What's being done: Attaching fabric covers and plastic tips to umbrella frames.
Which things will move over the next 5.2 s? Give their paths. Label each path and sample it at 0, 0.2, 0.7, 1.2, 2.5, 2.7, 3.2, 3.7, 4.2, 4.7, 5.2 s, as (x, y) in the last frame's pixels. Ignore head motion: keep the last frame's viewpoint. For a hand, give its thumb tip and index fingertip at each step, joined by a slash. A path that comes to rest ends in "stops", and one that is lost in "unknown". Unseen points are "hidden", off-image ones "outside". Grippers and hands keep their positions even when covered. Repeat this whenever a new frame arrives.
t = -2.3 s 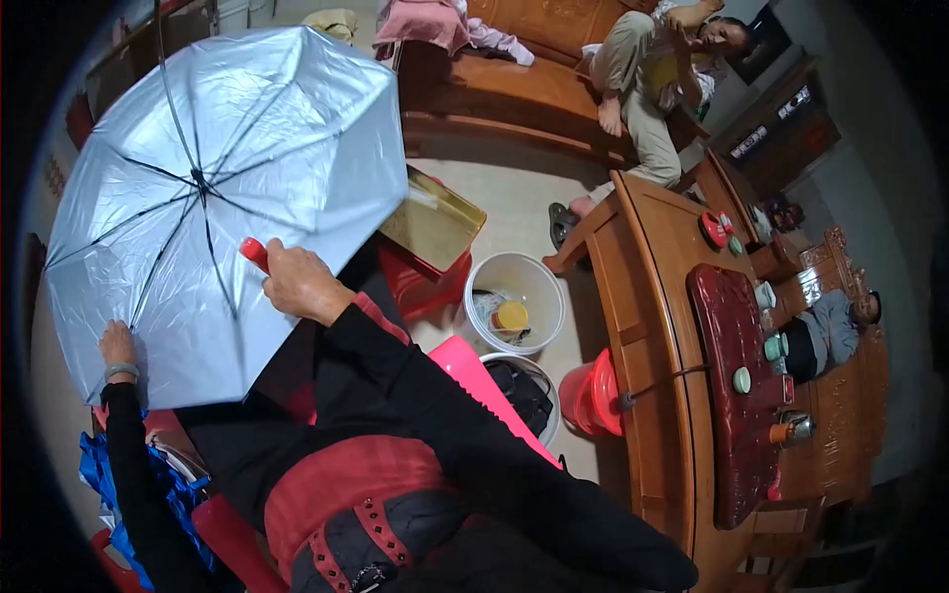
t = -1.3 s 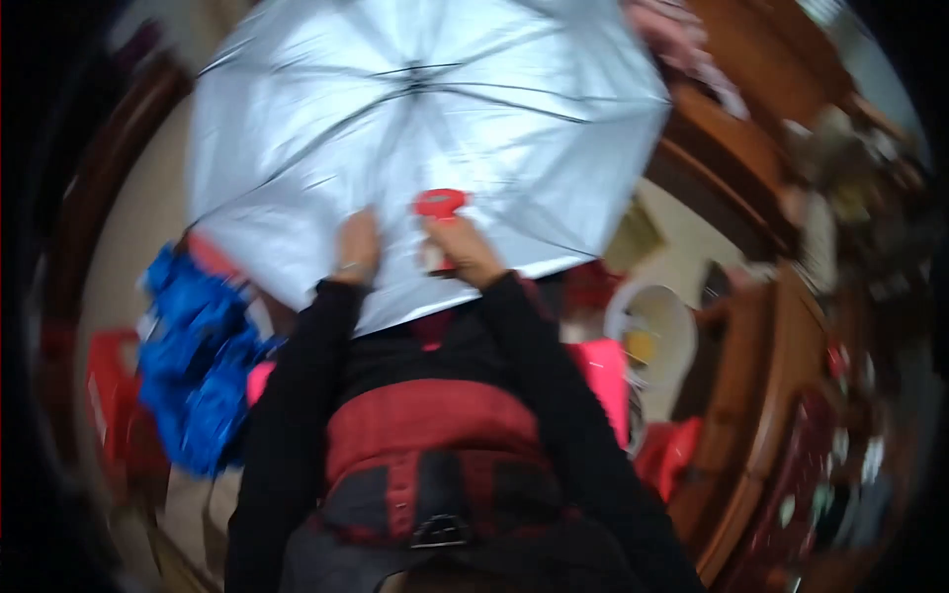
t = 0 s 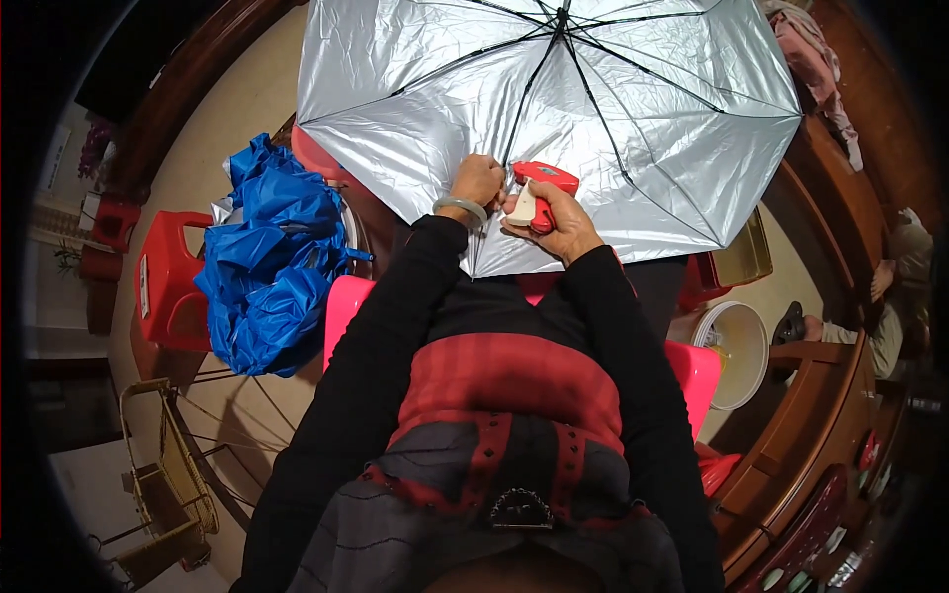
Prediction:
open silver-lined umbrella: (549, 96) (549, 101) (551, 97) (554, 67) (592, 85) (564, 87) (569, 95) (569, 97) (574, 96) (579, 73) (573, 80)
red tagging gun: (541, 191) (541, 191) (539, 185) (603, 138) (593, 187) (558, 178) (550, 196) (553, 198) (553, 192) (599, 151) (607, 167)
left hand: (500, 170)/(503, 182) (501, 171)/(503, 182) (506, 171)/(509, 184) (462, 139)/(452, 140) (523, 176)/(523, 176) (505, 172)/(507, 177) (509, 173)/(513, 181) (515, 179)/(517, 192) (519, 179)/(521, 193) (493, 158)/(490, 168) (508, 166)/(495, 162)
right hand: (532, 186)/(521, 183) (533, 186)/(520, 185) (527, 188)/(518, 190) (590, 165)/(598, 161) (576, 195)/(573, 192) (542, 185)/(540, 184) (534, 198)/(530, 195) (547, 195)/(535, 193) (541, 194)/(532, 198) (585, 174)/(587, 181) (597, 181)/(604, 185)

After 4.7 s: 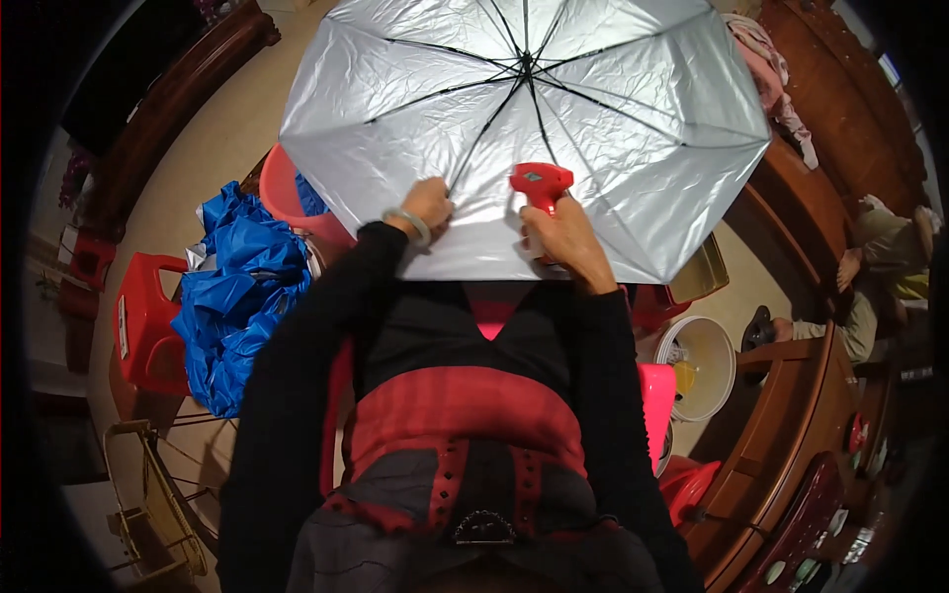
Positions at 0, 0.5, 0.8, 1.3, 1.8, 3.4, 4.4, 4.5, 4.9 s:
open silver-lined umbrella: (523, 113) (518, 120) (517, 122) (517, 133) (520, 134) (518, 135) (497, 104) (494, 110) (502, 117)
red tagging gun: (541, 188) (551, 202) (559, 218) (531, 225) (521, 233) (512, 233) (566, 180) (568, 182) (567, 212)
left hand: (446, 202)/(444, 211) (461, 208)/(448, 205) (447, 211)/(442, 210) (477, 225)/(478, 229) (482, 228)/(481, 233) (475, 225)/(480, 236) (349, 153)/(347, 155) (361, 151)/(359, 151) (462, 204)/(453, 206)
right hand: (528, 211)/(531, 217) (542, 216)/(550, 219) (546, 224)/(541, 223) (518, 238)/(516, 235) (507, 245)/(506, 242) (490, 246)/(487, 250) (557, 206)/(572, 201) (563, 211)/(571, 214) (553, 214)/(548, 224)

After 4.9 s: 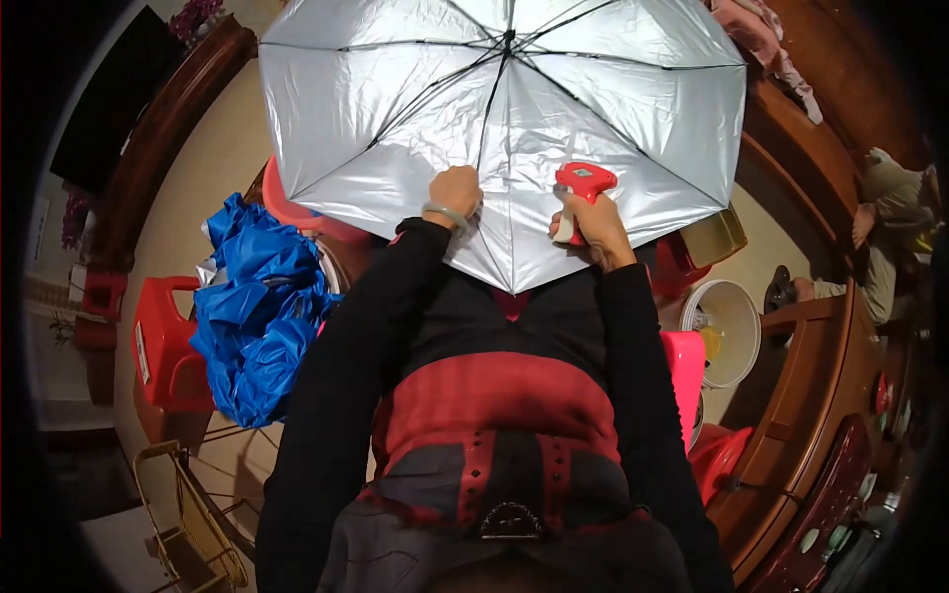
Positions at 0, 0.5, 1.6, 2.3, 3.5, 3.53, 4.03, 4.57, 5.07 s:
open silver-lined umbrella: (506, 98) (517, 113) (517, 122) (519, 110) (517, 107) (518, 106) (514, 123) stops
red tagging gun: (583, 188) (590, 182) (539, 221) (540, 206) (568, 195) (565, 196) (535, 198) (535, 210) (533, 210)
left hand: (474, 190)/(465, 192) (477, 196)/(473, 204) (502, 209)/(506, 220) (493, 206)/(493, 214) (483, 186)/(481, 187) (480, 187)/(479, 188) (473, 190)/(472, 192) (493, 198)/(497, 211) (495, 198)/(500, 208)
right hand: (569, 191)/(564, 202) (574, 195)/(573, 197) (530, 220)/(519, 225) (533, 214)/(530, 217) (551, 201)/(549, 201) (548, 202)/(545, 202) (517, 207)/(513, 204) (528, 208)/(518, 212) (526, 207)/(515, 215)

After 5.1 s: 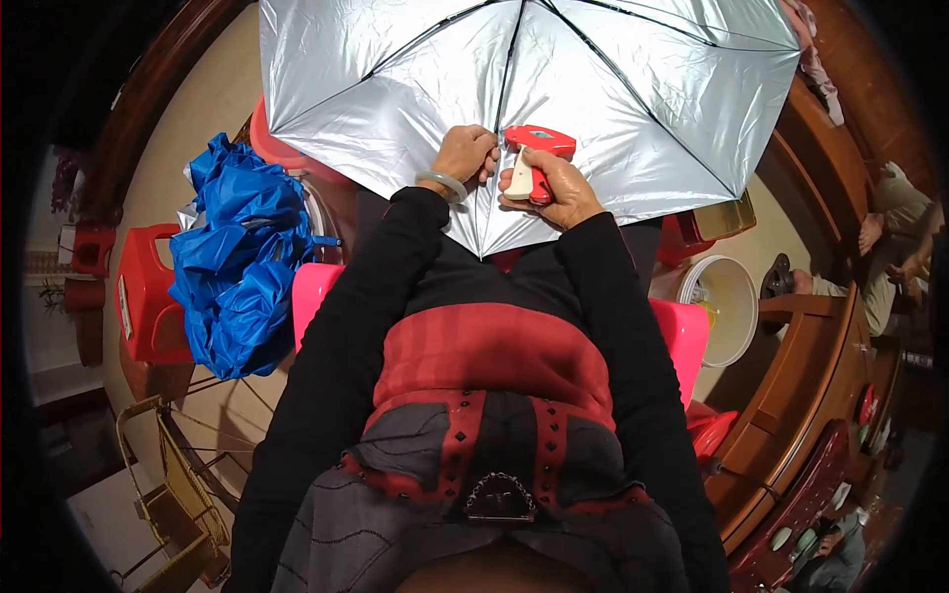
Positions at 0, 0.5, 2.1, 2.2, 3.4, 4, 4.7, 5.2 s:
open silver-lined umbrella: (523, 68) hidden (519, 46) (522, 49) (508, 36) (516, 66) stops
red tagging gun: (535, 154) (536, 154) (590, 105) (590, 107) (525, 135) (542, 154) (547, 160) (549, 163)
right hand: (528, 150)/(514, 158) (527, 151)/(513, 159) (579, 124)/(593, 119) (576, 127)/(588, 124) (510, 146)/(508, 156) (525, 157)/(522, 161) (529, 163)/(523, 162) (542, 161)/(533, 163)

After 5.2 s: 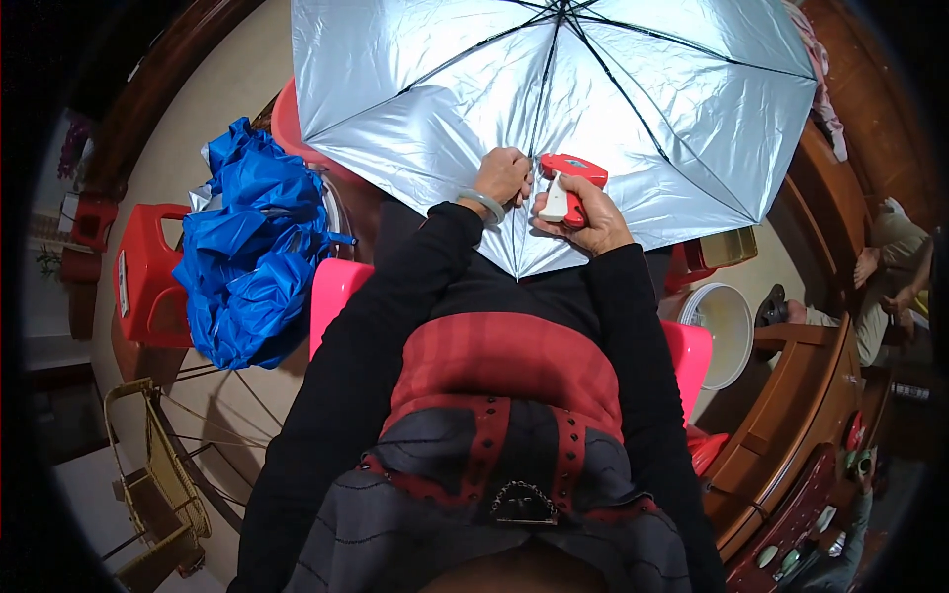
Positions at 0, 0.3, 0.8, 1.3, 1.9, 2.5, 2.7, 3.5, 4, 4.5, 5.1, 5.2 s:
open silver-lined umbrella: (552, 83) (553, 86) (554, 74) (549, 51) (565, 45) (560, 69) (548, 77) (549, 74) (556, 82) (561, 74) (557, 84) (556, 87)
red tagging gun: (569, 182) (565, 181) (561, 172) (645, 130) (573, 144) (567, 169) (547, 164) (546, 177) (544, 176) (545, 163) (658, 127) (650, 124)
left hand: (528, 161)/(530, 177) (529, 162)/(532, 175) (529, 159)/(528, 170) (415, 86)/(411, 84) (459, 132)/(455, 133) (510, 150)/(503, 150) (502, 152)/(500, 152) (503, 155)/(507, 168) (507, 158)/(511, 170) (503, 148)/(503, 161) (422, 78)/(414, 74) (462, 98)/(451, 95)
right hand: (564, 180)/(554, 181) (560, 177)/(548, 181) (551, 177)/(541, 178) (632, 150)/(640, 151) (562, 158)/(568, 166) (551, 177)/(548, 173) (533, 173)/(531, 171) (538, 173)/(527, 176) (535, 173)/(520, 175) (526, 169)/(521, 176) (640, 139)/(634, 148) (630, 139)/(629, 145)

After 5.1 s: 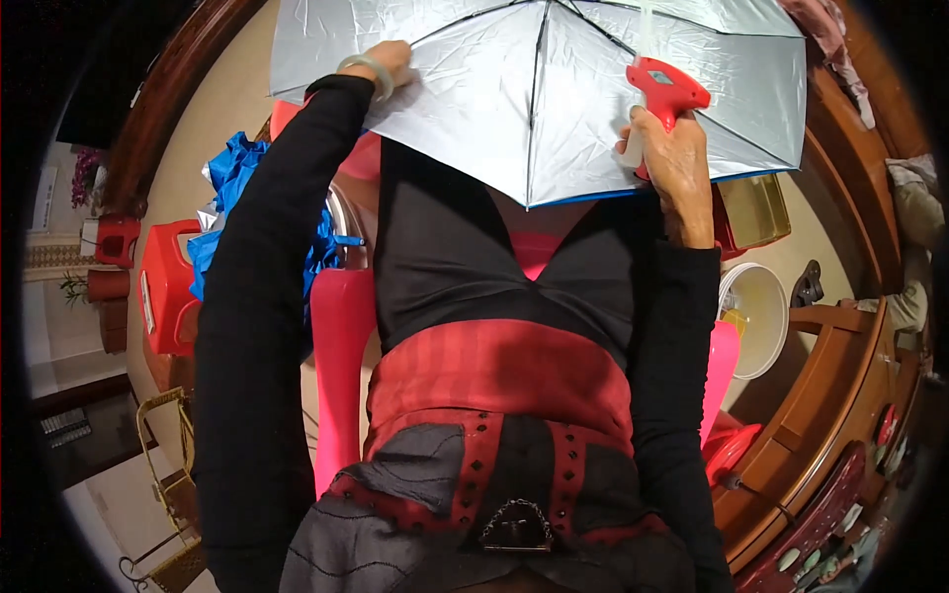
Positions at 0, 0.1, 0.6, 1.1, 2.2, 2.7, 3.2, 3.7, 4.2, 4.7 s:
open silver-lined umbrella: (544, 59) (542, 62) (551, 20) (553, 6) stops
red tagging gun: (663, 96) (654, 93) (603, 5) (565, 47) (561, 51) (595, 38) (562, 48) stops
left hand: (408, 70)/(400, 67) (451, 86)/(440, 83) (535, 69)/(521, 66) (528, 53)/(525, 52) (528, 48)/(530, 49) (518, 51)/(519, 55) (519, 48)/(519, 50) stops
right hand: (643, 112)/(639, 122) (631, 113)/(633, 119) (609, 26)/(618, 24) (545, 49)/(542, 50) (554, 51)/(543, 52) (586, 38)/(576, 42) (543, 48)/(542, 51) (542, 48)/(534, 51) (547, 47)/(535, 49) (555, 48)/(543, 47)

